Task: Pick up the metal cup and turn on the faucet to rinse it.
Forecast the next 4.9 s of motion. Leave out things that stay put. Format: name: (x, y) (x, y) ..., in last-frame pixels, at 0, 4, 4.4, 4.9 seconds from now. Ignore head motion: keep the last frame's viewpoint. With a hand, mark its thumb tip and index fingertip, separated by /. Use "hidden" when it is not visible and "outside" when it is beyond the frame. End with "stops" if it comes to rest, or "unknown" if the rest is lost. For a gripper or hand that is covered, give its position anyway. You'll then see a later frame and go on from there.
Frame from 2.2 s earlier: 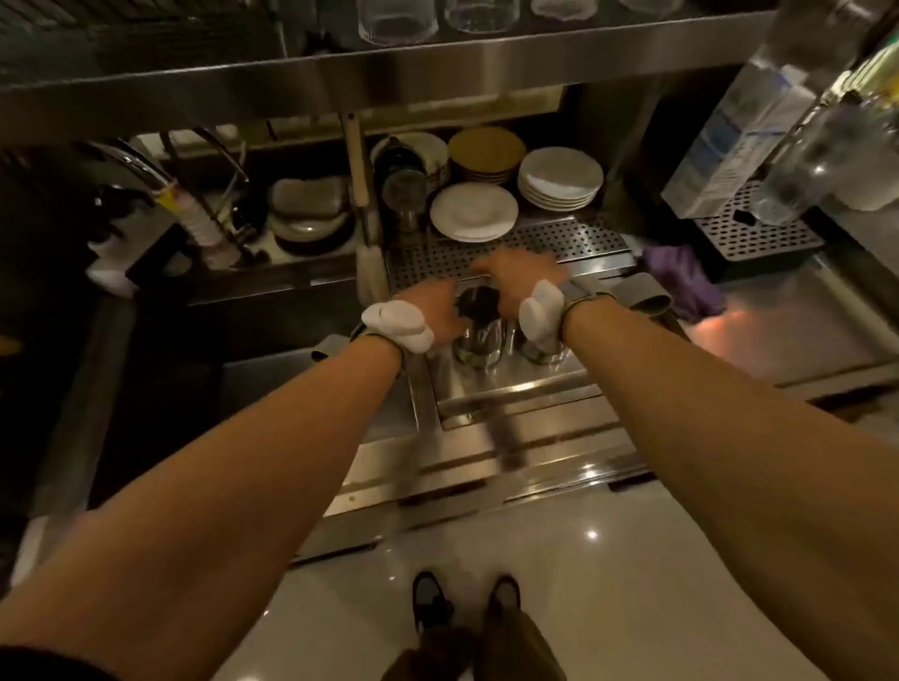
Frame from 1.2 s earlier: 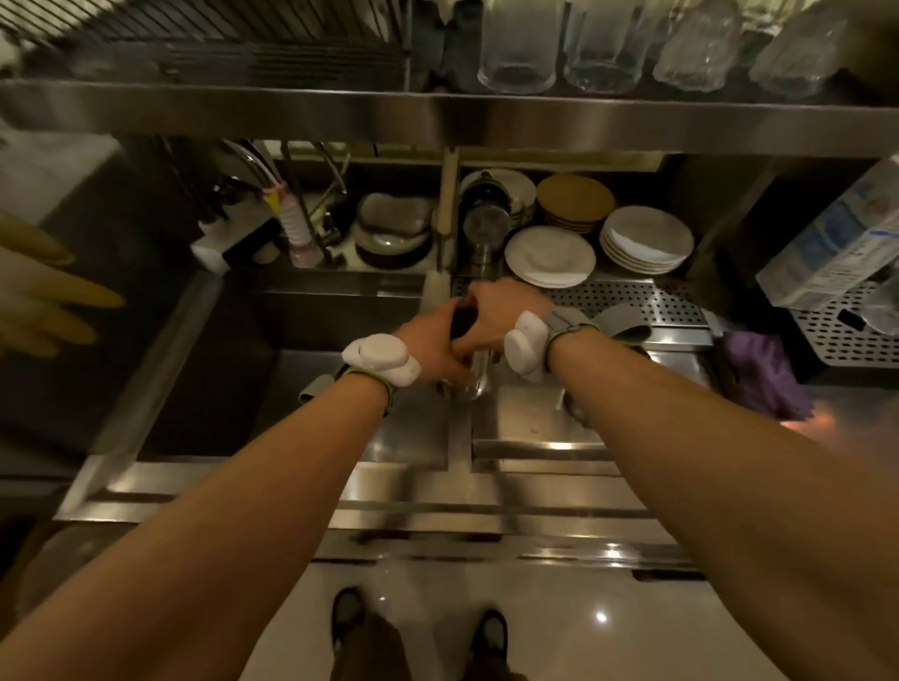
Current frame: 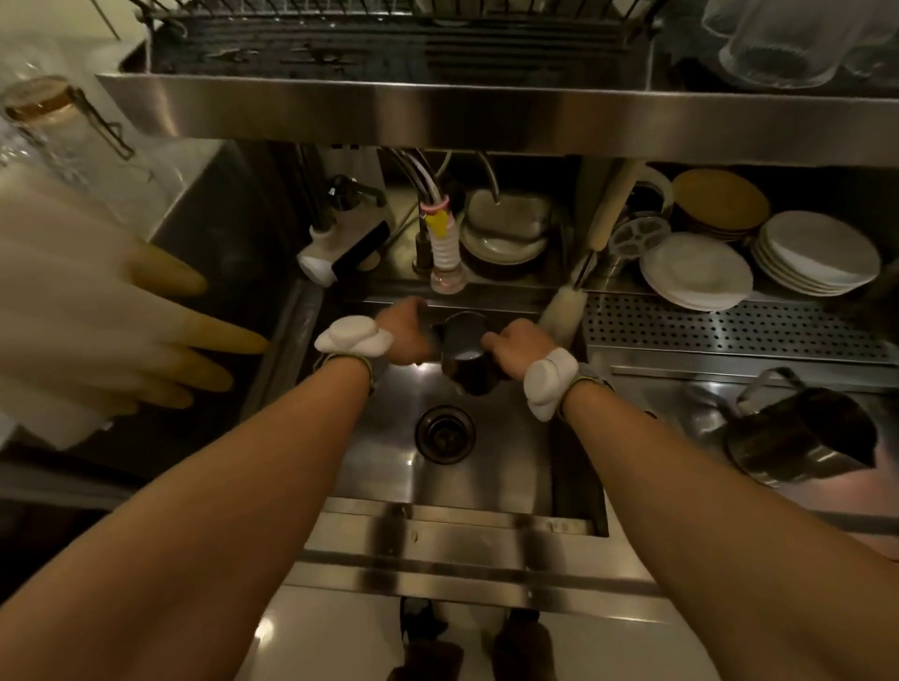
small metal cup with handle: (468, 352) (449, 322) (446, 334) (452, 336)
left hand: (435, 354)/(429, 308) (370, 202)/(354, 162) (382, 299)/(387, 284) (397, 335)/(397, 337)
right hand: (482, 338)/(496, 363) (467, 313)/(472, 341) (465, 327)/(469, 351) (459, 326)/(473, 348)

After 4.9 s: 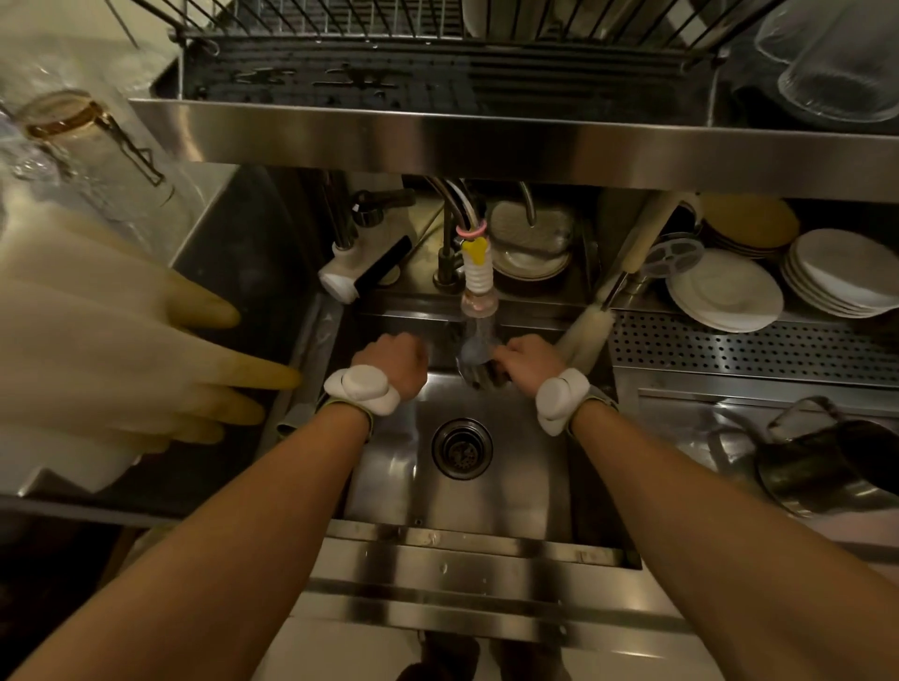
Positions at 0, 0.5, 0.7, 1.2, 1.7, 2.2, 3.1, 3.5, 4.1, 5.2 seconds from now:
small metal cup with handle: (480, 359) (485, 372) (470, 367) (486, 356) (474, 369) (523, 360) (533, 346) (467, 364) (487, 369) (471, 361)
left hand: (423, 356)/(422, 357) (416, 375)/(405, 370) (417, 375)/(403, 367) (424, 377)/(411, 375) (415, 372)/(406, 374) (439, 368)/(421, 371) (448, 360)/(427, 364) (428, 363)/(416, 366) (432, 362)/(422, 367) (428, 376)/(415, 373)
right hand: (487, 348)/(502, 373) (502, 350)/(507, 372) (490, 349)/(497, 370) (500, 347)/(505, 370) (481, 349)/(499, 373) (509, 346)/(541, 358) (526, 335)/(558, 343) (484, 343)/(500, 369) (498, 350)/(507, 376) (486, 347)/(494, 373)

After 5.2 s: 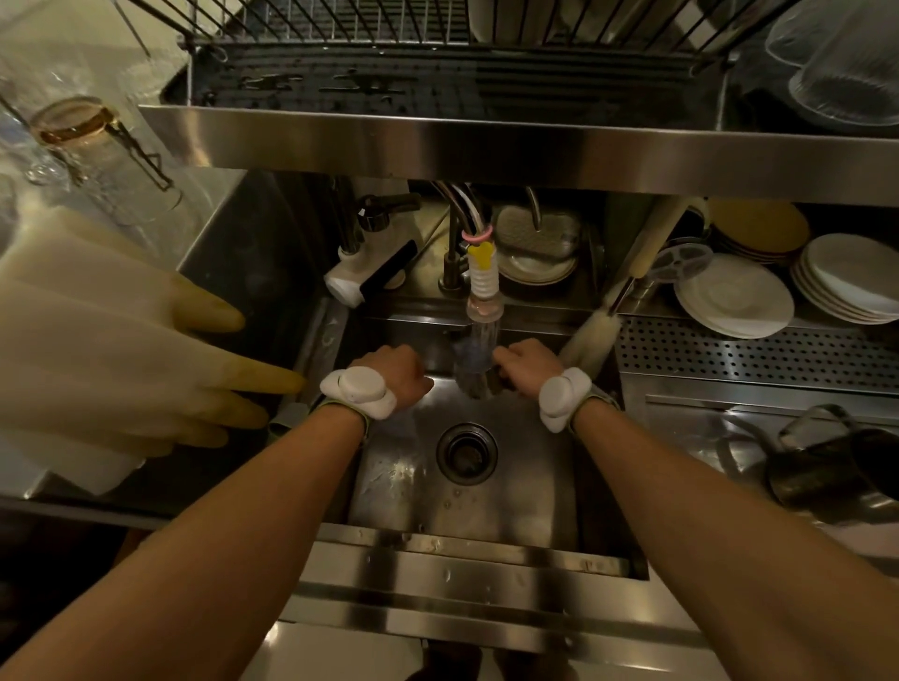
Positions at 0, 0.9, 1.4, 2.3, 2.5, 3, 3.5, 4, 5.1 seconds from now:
small metal cup with handle: (476, 365) (540, 364) (552, 349) (477, 394) (463, 397) (476, 379) (475, 376) (475, 365) (449, 365)
left hand: (433, 381)/(420, 377) (439, 366)/(424, 372) (442, 362)/(424, 359) (467, 338)/(477, 367) (469, 339)/(465, 373) (446, 364)/(456, 387) (449, 360)/(451, 385) (453, 349)/(451, 375) (458, 359)/(442, 388)
right hand: (492, 352)/(500, 378) (519, 356)/(538, 353) (545, 345)/(555, 332) (475, 368)/(465, 371) (511, 372)/(503, 377) (541, 401)/(535, 413) (539, 408)/(533, 421) (549, 409)/(538, 415) (540, 395)/(533, 405)

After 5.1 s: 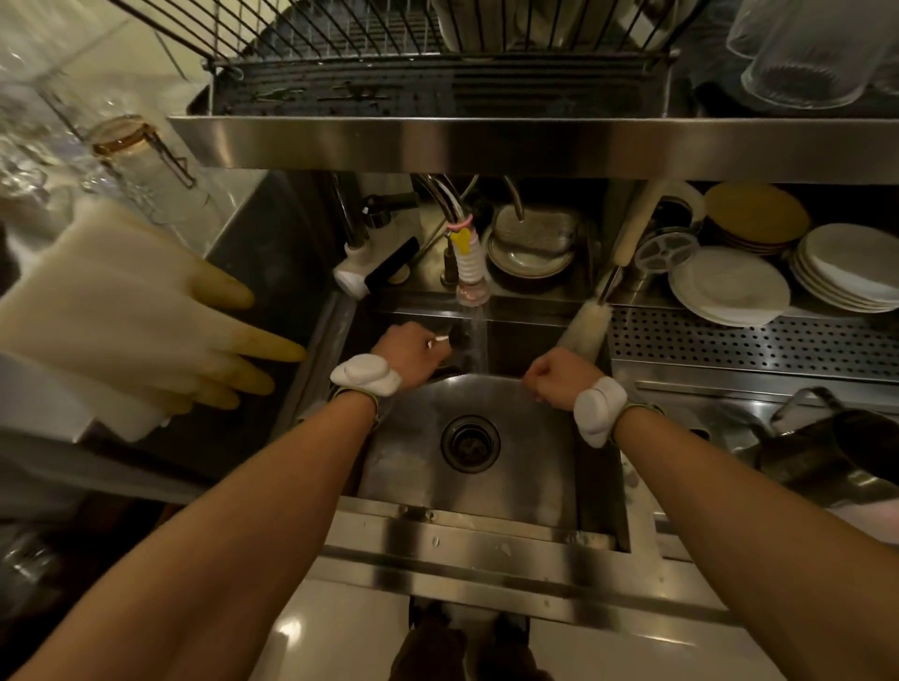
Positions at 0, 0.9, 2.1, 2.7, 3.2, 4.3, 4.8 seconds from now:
small metal cup with handle: (441, 348) (420, 332) (460, 351) (459, 359) (439, 335) (473, 348) (467, 347)
left hand: (450, 342)/(435, 370) (434, 326)/(408, 340) (438, 330)/(436, 351) (442, 332)/(440, 353) (445, 325)/(417, 345) (460, 325)/(461, 350) (436, 327)/(447, 345)
right hand: (528, 377)/(522, 388) (523, 354)/(517, 364) (531, 384)/(534, 402) (540, 394)/(539, 410) (526, 371)/(519, 380) (544, 389)/(545, 402) (549, 402)/(542, 413)

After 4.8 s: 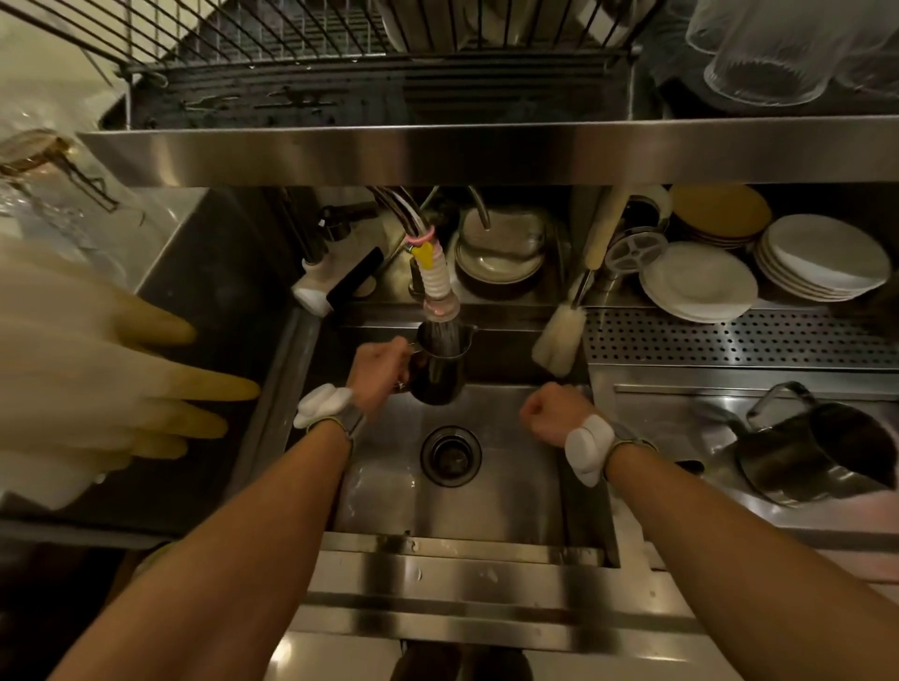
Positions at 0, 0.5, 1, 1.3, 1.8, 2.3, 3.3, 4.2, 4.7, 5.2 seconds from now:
small metal cup with handle: (440, 364) (434, 368) (389, 324) (364, 304) (437, 384) (444, 364) (446, 387) (436, 388) (444, 390) (435, 371)
left hand: (405, 344)/(418, 363) (418, 344)/(416, 377) (406, 343)/(382, 333) (394, 344)/(370, 331) (437, 335)/(436, 361) (404, 316)/(425, 342) (442, 359)/(453, 370) (437, 346)/(453, 374) (433, 349)/(459, 365) (390, 337)/(424, 349)
right hand: (528, 414)/(522, 425) (522, 414)/(515, 428) (498, 387)/(495, 404) (496, 377)/(495, 388) (490, 388)/(486, 397) (422, 358)/(469, 342) (444, 355)/(448, 373) (424, 375)/(436, 358) (446, 376)/(455, 363) (437, 367)/(436, 372)

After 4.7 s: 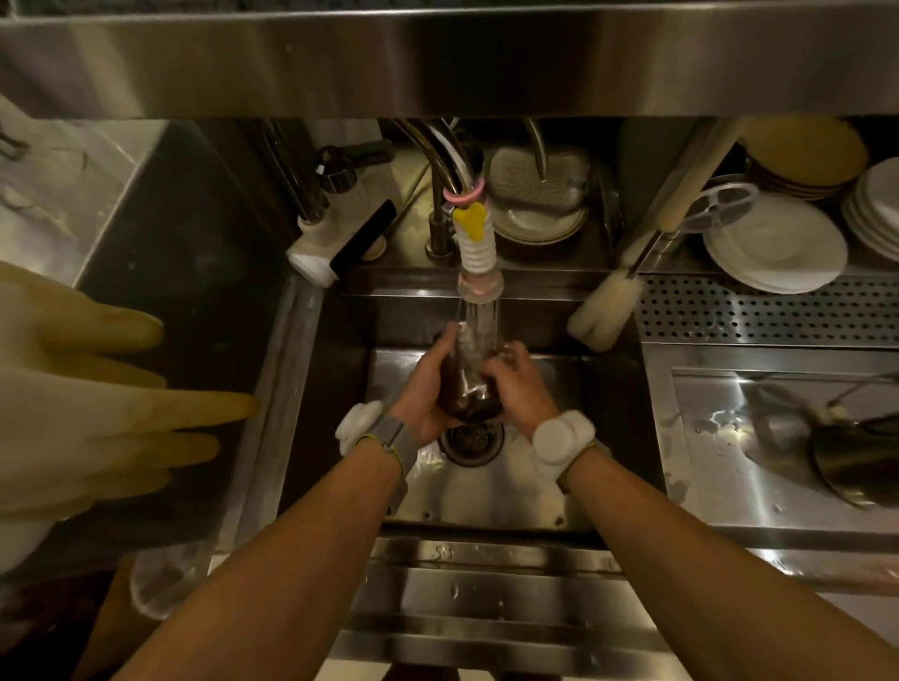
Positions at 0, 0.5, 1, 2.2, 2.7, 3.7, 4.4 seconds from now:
small metal cup with handle: (473, 376) (462, 353) (492, 343) (488, 360) (466, 371) (487, 352) (475, 349)
left hand: (461, 329)/(492, 347) (409, 313)/(447, 325) (408, 327)/(443, 349) (420, 348)/(430, 343) (418, 344)/(423, 344) (458, 322)/(440, 316) (447, 303)/(474, 333)
right hand: (476, 360)/(485, 342) (466, 350)/(462, 352) (499, 335)/(489, 344) (467, 366)/(505, 340) (445, 387)/(486, 342) (507, 314)/(491, 339) (488, 318)/(491, 316)

